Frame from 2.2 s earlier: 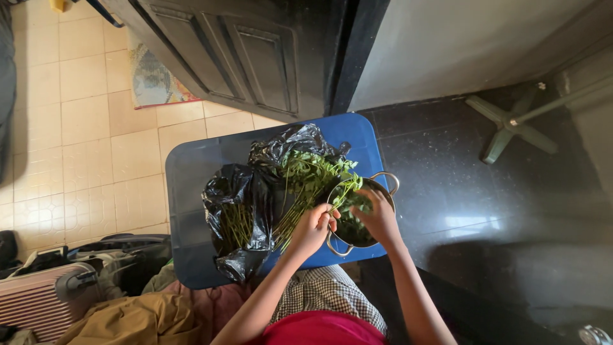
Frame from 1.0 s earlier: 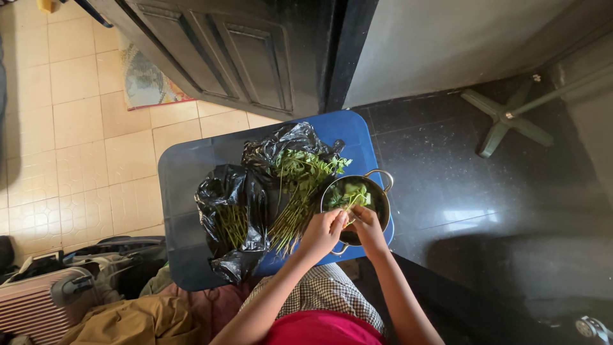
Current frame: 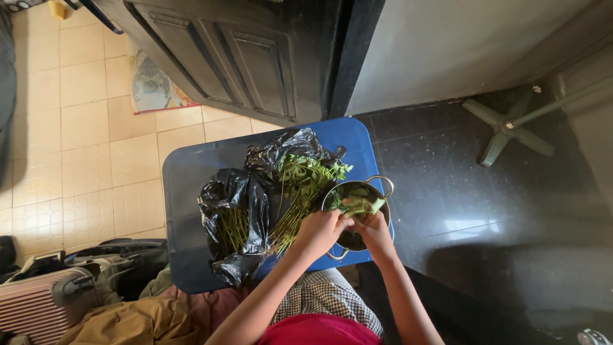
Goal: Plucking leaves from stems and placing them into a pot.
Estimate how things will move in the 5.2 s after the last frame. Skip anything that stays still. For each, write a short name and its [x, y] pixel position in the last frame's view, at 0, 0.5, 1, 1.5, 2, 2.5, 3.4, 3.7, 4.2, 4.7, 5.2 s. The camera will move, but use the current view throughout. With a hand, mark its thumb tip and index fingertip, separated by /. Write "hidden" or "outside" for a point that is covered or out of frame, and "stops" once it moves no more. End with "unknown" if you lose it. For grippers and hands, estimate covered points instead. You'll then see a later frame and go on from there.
leafy green stem with roots: [345, 215] [334, 208] [309, 217] [295, 212] [333, 221] [314, 213] [297, 224] [274, 231] [230, 241] [238, 243] [229, 229]
left hand: [351, 220]/[337, 226] [335, 210]/[331, 222] [335, 225]/[328, 231] [331, 229]/[322, 232] [346, 221]/[344, 228] [313, 190]/[317, 206] [303, 190]/[315, 200] [265, 188]/[277, 194] [170, 212]/[183, 213] [223, 218]/[234, 218] [239, 261]/[235, 262]
right hand: [347, 216]/[347, 199] [354, 221]/[358, 202] [354, 217]/[347, 217] [346, 223]/[344, 219] [353, 219]/[350, 217] [345, 208]/[343, 206] [356, 211]/[349, 209] [360, 226]/[349, 207] [274, 242]/[270, 247] [262, 260]/[259, 266] [230, 236]/[228, 238]

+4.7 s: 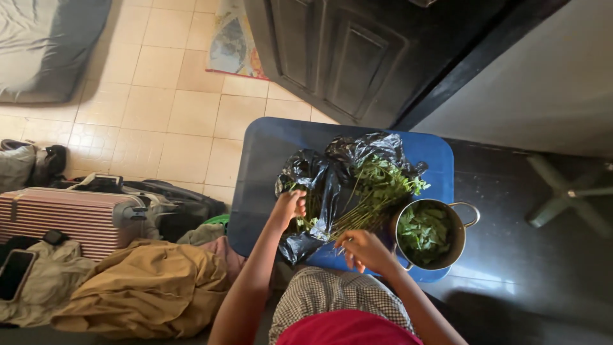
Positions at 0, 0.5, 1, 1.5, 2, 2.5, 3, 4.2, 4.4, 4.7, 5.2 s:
leafy green stem with roots: [305, 218] [306, 203] [314, 205] hidden hidden hidden hidden hidden hidden hidden hidden
leafy green stem: hidden hidden hidden hidden [367, 182] [413, 209] [447, 222] [446, 233] [464, 239] [448, 235] [414, 217]
left hand: [299, 191]/[306, 194] [304, 235]/[300, 236] [320, 244]/[317, 243] [352, 190]/[352, 193] [362, 189]/[359, 189] [385, 222]/[382, 218] [437, 241]/[432, 232] [429, 217]/[431, 218] [417, 218]/[419, 218] [437, 227]/[436, 230] [365, 204]/[368, 206]
right hand: [345, 243]/[339, 247] [309, 210]/[305, 211] [318, 230]/[321, 230] [367, 224]/[363, 212] [407, 223]/[403, 212] [457, 202]/[436, 191] [458, 223]/[453, 213] [457, 244]/[454, 224] [472, 245]/[467, 225] [453, 239]/[452, 223] [419, 225]/[410, 214]

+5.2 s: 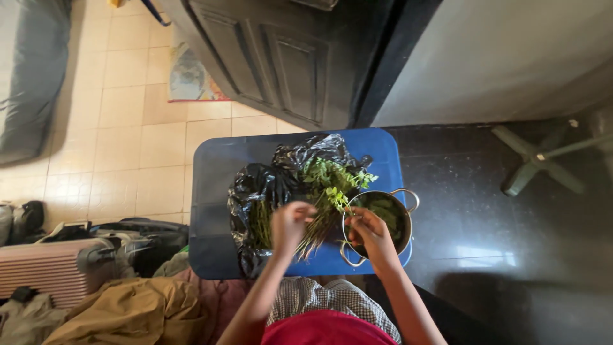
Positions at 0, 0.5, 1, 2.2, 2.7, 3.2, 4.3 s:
leafy green stem: [349, 213] [330, 217] [348, 219] [396, 227] [391, 228] [394, 235] [397, 245]
left hand: [307, 208]/[311, 210] [295, 214]/[293, 210] [350, 222]/[349, 223] [390, 236]/[377, 194] [385, 225]/[382, 216] [382, 228]/[384, 227] [382, 211]/[385, 203]
right hand: [353, 220]/[346, 211] [335, 218]/[327, 216] [356, 219]/[350, 222] [406, 219]/[390, 226] [400, 226]/[390, 227] [393, 224]/[389, 225] [399, 222]/[391, 228]

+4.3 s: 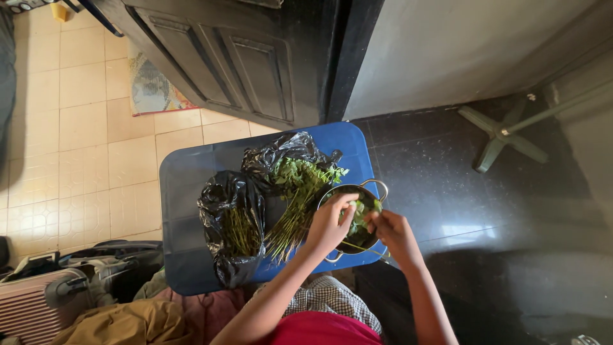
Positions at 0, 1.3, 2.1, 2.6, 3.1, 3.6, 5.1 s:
leafy green stem: [374, 240] [375, 248] [360, 241] [356, 243] [355, 241] [303, 224] [233, 241]
left hand: [354, 208]/[356, 200] [363, 219]/[362, 231] [351, 232]/[352, 243] [358, 214]/[351, 228] [354, 230]/[361, 224] [314, 248]/[318, 247] [244, 265]/[241, 263]
right hand: [373, 216]/[367, 223] [390, 211]/[373, 213] [355, 230]/[356, 228] [378, 211]/[378, 221] [401, 195]/[396, 203] [313, 221]/[317, 195] [244, 248]/[246, 239]

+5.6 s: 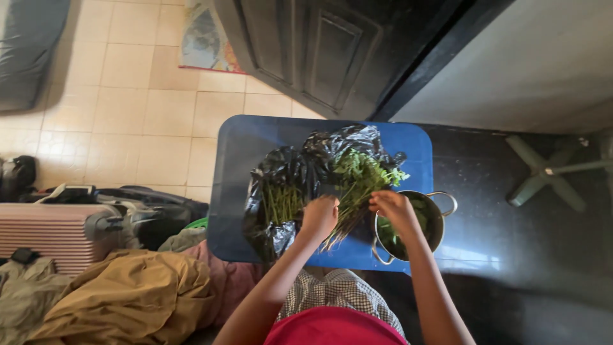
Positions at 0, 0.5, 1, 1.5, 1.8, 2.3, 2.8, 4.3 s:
green stem with sparse leaves: hidden hidden [354, 189] [362, 173] [343, 174] [353, 188] [402, 194] [388, 195]
long thin green stem: hidden hidden hidden hidden hidden [340, 215] [382, 218] [382, 218]
left hand: [335, 207]/[336, 206] [339, 203]/[338, 200] [354, 189]/[353, 186] [357, 171]/[358, 171] [335, 174]/[339, 175] [331, 194]/[335, 193] [402, 204]/[407, 200] [392, 164]/[397, 167]
right hand: [376, 198]/[373, 194] [408, 216]/[400, 211] [408, 213]/[399, 208] [373, 194]/[380, 180] [364, 185]/[378, 171] [391, 170]/[392, 163] [422, 194]/[420, 183] [381, 232]/[378, 210]

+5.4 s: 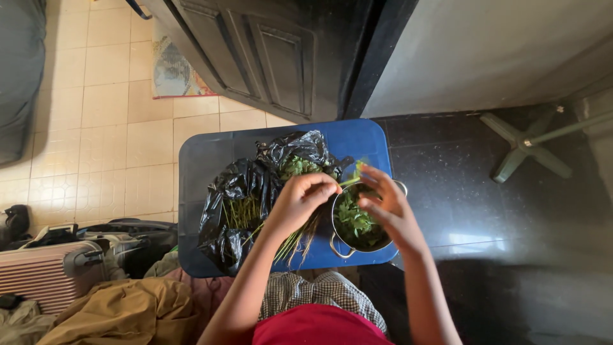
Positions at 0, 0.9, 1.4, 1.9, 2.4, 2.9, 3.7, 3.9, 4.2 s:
green stem with sparse leaves: [330, 192] [342, 210] [351, 213] [359, 215] [308, 199] [319, 199] [382, 229] [385, 228] [384, 223]
left hand: [333, 188]/[338, 193] [361, 227]/[350, 225] [379, 217]/[370, 218] [374, 216]/[371, 230] [304, 152]/[305, 172] [307, 153]/[314, 170] [357, 205]/[363, 204] [368, 220]/[373, 223] [363, 227]/[369, 230]
right hand: [361, 201]/[364, 170] [364, 206]/[360, 198] [379, 204]/[377, 198] [384, 202]/[373, 203] [367, 209]/[363, 204] [322, 212]/[321, 208] [401, 209]/[392, 208] [405, 205]/[398, 206] [391, 207]/[389, 205]

